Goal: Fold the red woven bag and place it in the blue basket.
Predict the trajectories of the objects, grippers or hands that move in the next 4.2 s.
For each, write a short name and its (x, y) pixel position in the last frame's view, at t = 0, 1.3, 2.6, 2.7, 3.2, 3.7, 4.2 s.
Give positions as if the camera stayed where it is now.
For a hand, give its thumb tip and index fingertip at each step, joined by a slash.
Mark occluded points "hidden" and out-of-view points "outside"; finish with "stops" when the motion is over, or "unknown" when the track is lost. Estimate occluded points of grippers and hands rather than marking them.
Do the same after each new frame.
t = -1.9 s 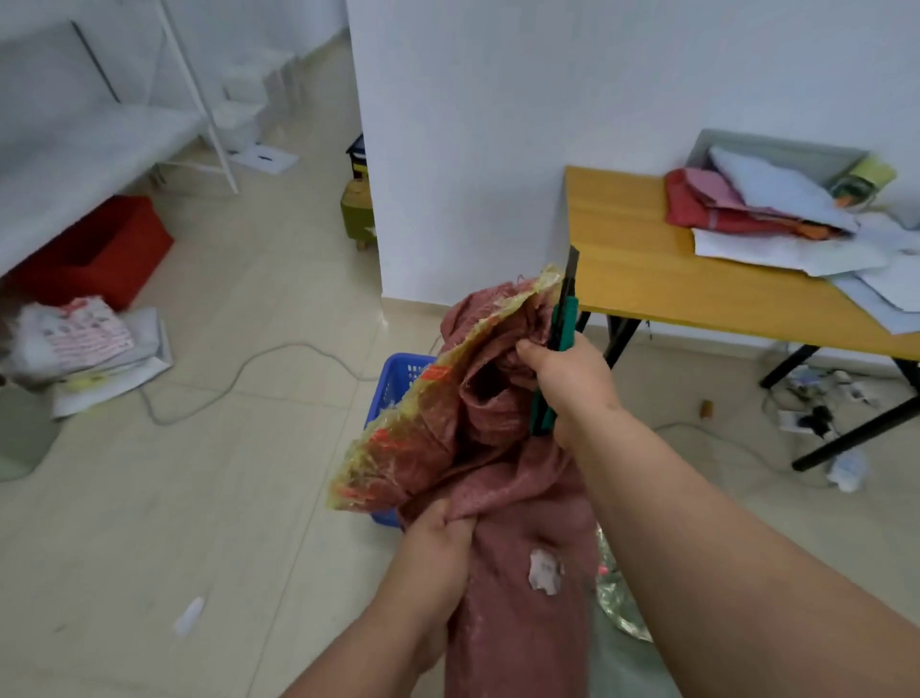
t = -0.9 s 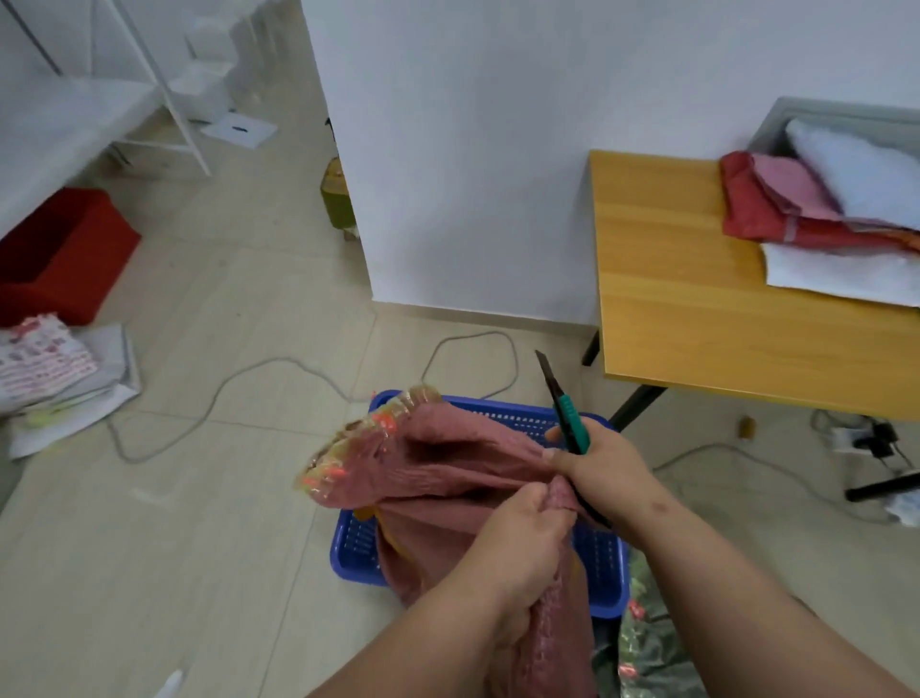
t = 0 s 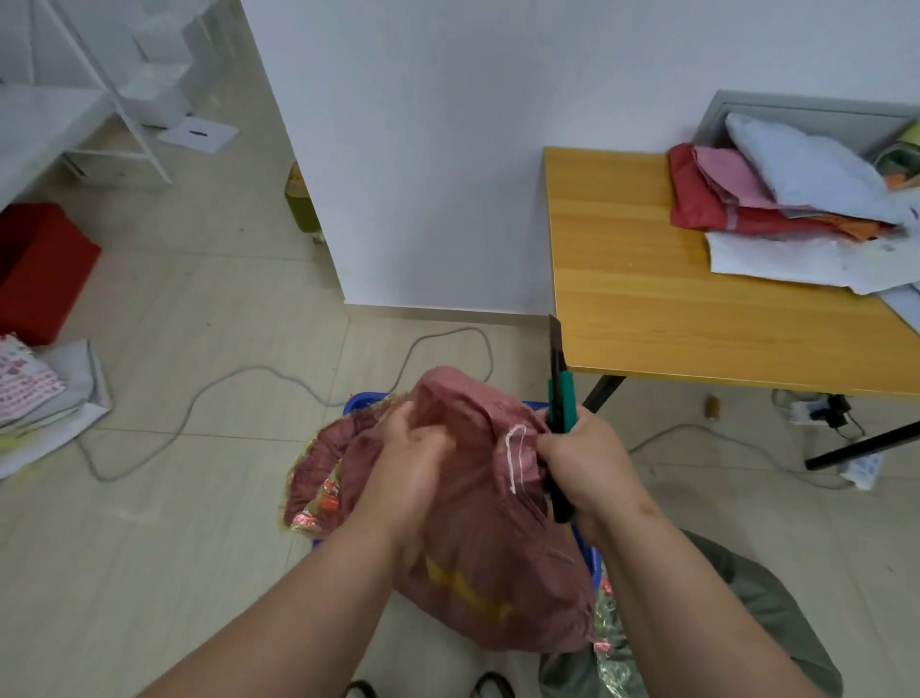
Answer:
red woven bag: (463, 504) (475, 469) (479, 430) (481, 433) (434, 392) (385, 431) (418, 472)
green utility knife: (561, 410) (539, 473) (514, 386) (524, 397) (515, 307) (477, 300) (460, 359)
left hand: (456, 434)/(432, 400) (449, 464)/(454, 466) (475, 413)/(473, 417) (466, 397)/(467, 402) (372, 343)/(376, 319) (330, 353)/(314, 381) (387, 414)/(400, 417)
right hand: (535, 451)/(523, 435) (520, 493)/(525, 497) (502, 414)/(491, 392) (513, 427)/(504, 404) (500, 341)/(492, 323) (476, 336)/(469, 325) (438, 397)/(434, 365)

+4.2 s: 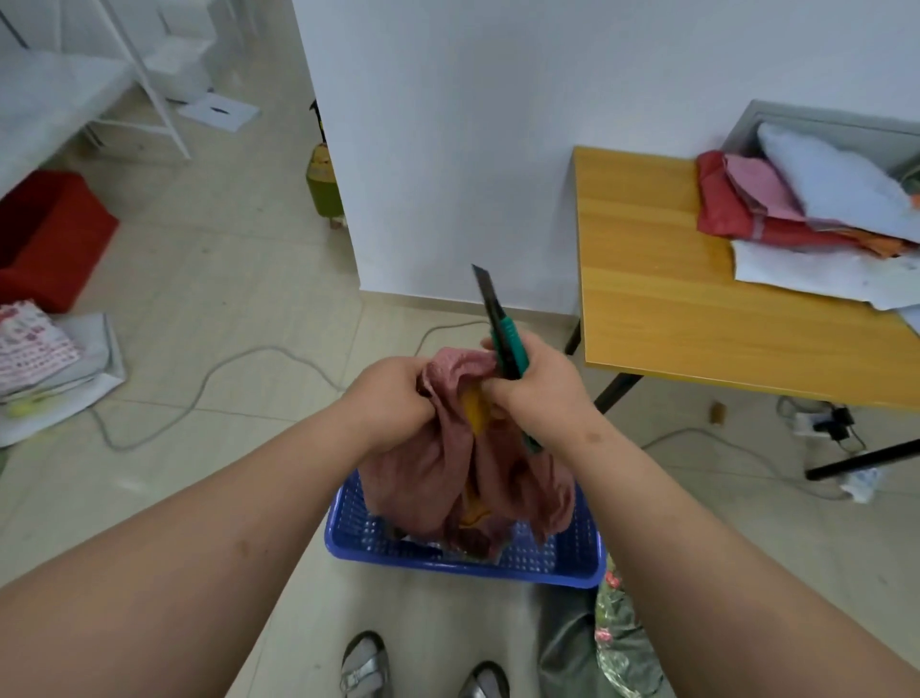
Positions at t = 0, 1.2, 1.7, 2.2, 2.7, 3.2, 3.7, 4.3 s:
red woven bag: (463, 453) (474, 405) (482, 420) (468, 364) (448, 369) (453, 349) (438, 426) (486, 416)
green utility knife: (507, 348) (548, 275) (514, 251) (560, 263) (551, 263) (569, 224) (577, 301) (580, 245)
left hand: (434, 396)/(449, 400) (361, 320)/(370, 301) (470, 344)/(478, 301) (439, 266)/(438, 178) (344, 239)/(343, 264) (402, 186)/(401, 225) (359, 319)/(334, 340) (465, 91)/(503, 155)
right hand: (485, 383)/(482, 352) (538, 301)/(543, 304) (484, 284)/(486, 276) (533, 295)/(542, 294) (538, 289)/(541, 290) (533, 241)/(545, 259) (547, 326)/(553, 331) (491, 272)/(509, 242)

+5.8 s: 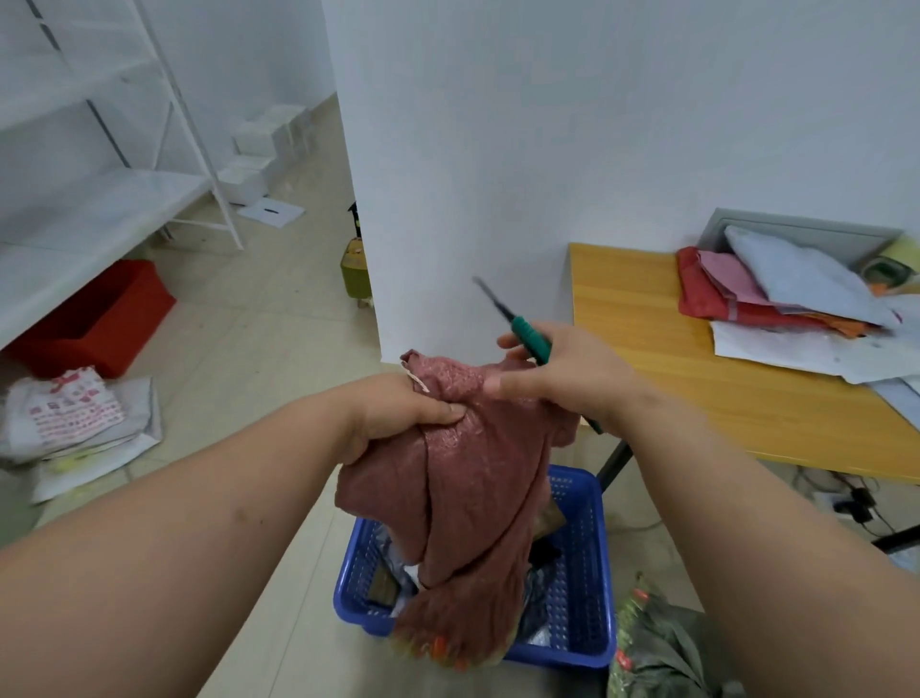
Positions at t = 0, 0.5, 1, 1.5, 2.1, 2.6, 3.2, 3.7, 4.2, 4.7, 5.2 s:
red woven bag: (463, 496) (473, 521) (473, 519) (470, 523) (409, 515) (257, 461) (154, 402) (172, 364) (166, 325) (131, 300) (233, 267)
green utility knife: (532, 343) (532, 374) (527, 379) (508, 389) (442, 366) (314, 323) (232, 302) (193, 286) (208, 268) (186, 246) (283, 227)
left hand: (468, 415)/(462, 419) (478, 452)/(467, 431) (482, 409)/(451, 362) (450, 442)/(457, 430) (375, 435)/(388, 419) (241, 406)/(251, 358) (152, 346)/(158, 283) (157, 319)/(165, 313) (155, 292)/(169, 281) (160, 260)/(164, 262) (221, 255)/(249, 220)
right hand: (483, 385)/(494, 345) (491, 407)/(503, 400) (499, 414)/(511, 406) (487, 450)/(486, 397) (407, 419)/(413, 358) (276, 355)/(289, 350) (194, 323)/(202, 306) (174, 319)/(181, 284) (171, 267)/(188, 270) (145, 263)/(186, 238) (256, 235)/(265, 236)

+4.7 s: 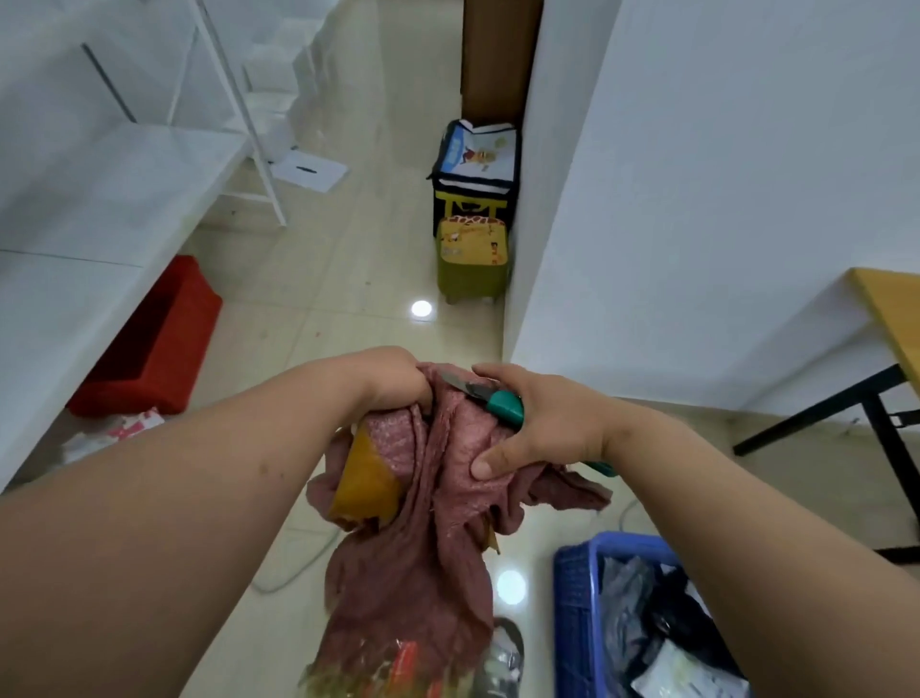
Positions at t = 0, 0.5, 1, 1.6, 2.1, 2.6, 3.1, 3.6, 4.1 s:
red woven bag: (424, 518) (539, 402) (543, 349) (560, 279) (579, 282) (615, 273) (622, 337) (586, 329) (579, 357)
green utility knife: (506, 407) (594, 321) (581, 287) (635, 279) (632, 295) (653, 301) (675, 353) (664, 375) (622, 391)
left hand: (426, 411)/(424, 407) (519, 390)/(514, 298) (532, 317)/(531, 314) (550, 279)/(540, 208) (589, 226)/(558, 275) (645, 291)/(599, 262) (639, 296)/(581, 304) (575, 306)/(577, 302) (564, 348)/(569, 347)
right hand: (470, 469)/(467, 369) (563, 343)/(546, 329) (570, 317)/(557, 268) (595, 263)/(601, 262) (603, 273)/(613, 276) (625, 270)/(633, 284) (649, 331)/(644, 329) (644, 333)/(645, 357) (614, 356)/(603, 378)

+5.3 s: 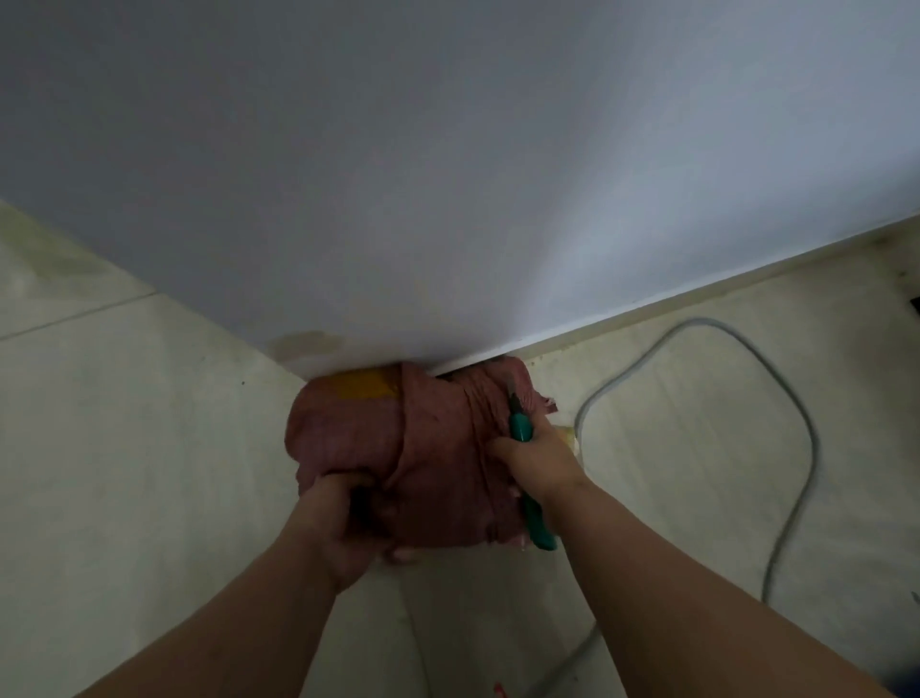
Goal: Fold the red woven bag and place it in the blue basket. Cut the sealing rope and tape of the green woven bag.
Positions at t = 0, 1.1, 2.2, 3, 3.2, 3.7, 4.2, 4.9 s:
red woven bag: (420, 453) (515, 459) stops

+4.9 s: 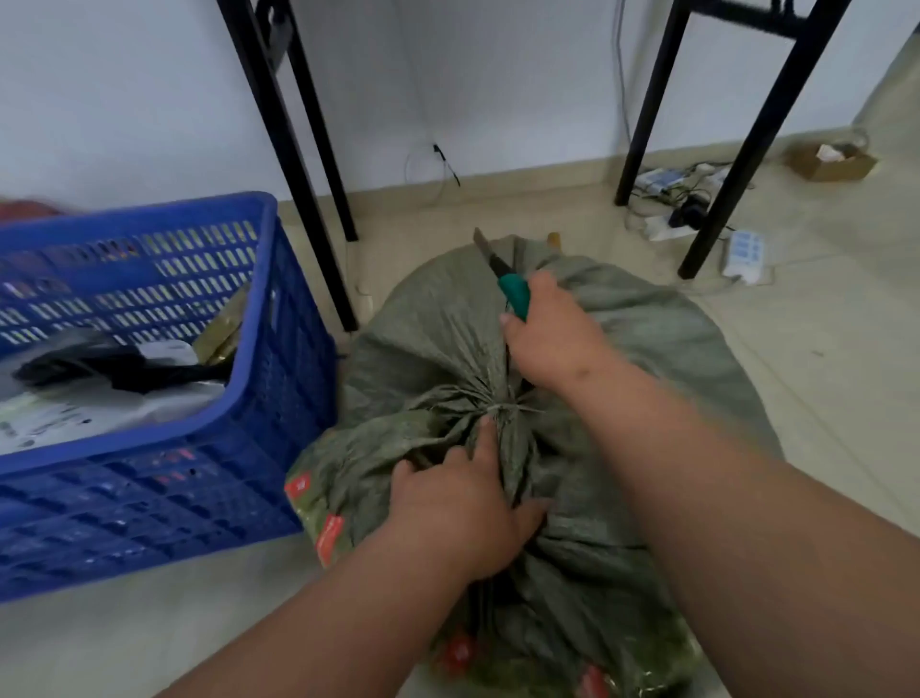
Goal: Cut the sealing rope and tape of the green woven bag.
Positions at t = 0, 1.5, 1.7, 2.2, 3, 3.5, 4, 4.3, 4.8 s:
green utility knife: (510, 285) (495, 442) (491, 445) (490, 439) (483, 451) (487, 442) (475, 451) (473, 446) (484, 422)
green woven bag: (532, 439) (543, 451) (539, 445) (538, 443) (539, 446) (541, 449) (538, 456) (535, 458) (541, 453)
left hand: (546, 487)/(489, 399) (418, 399)/(436, 409) (421, 402)/(435, 412) (436, 382)/(441, 388) (437, 395)/(448, 375) (442, 401)/(459, 395) (416, 404)/(435, 401) (412, 404)/(431, 398) (410, 390)/(425, 384)
right hand: (500, 306)/(518, 290) (495, 451)/(489, 469) (490, 452)/(491, 466) (489, 450)/(480, 461) (480, 460)/(471, 463) (485, 450)/(485, 470) (472, 456)/(472, 476) (471, 453)/(471, 475) (484, 431)/(472, 448)

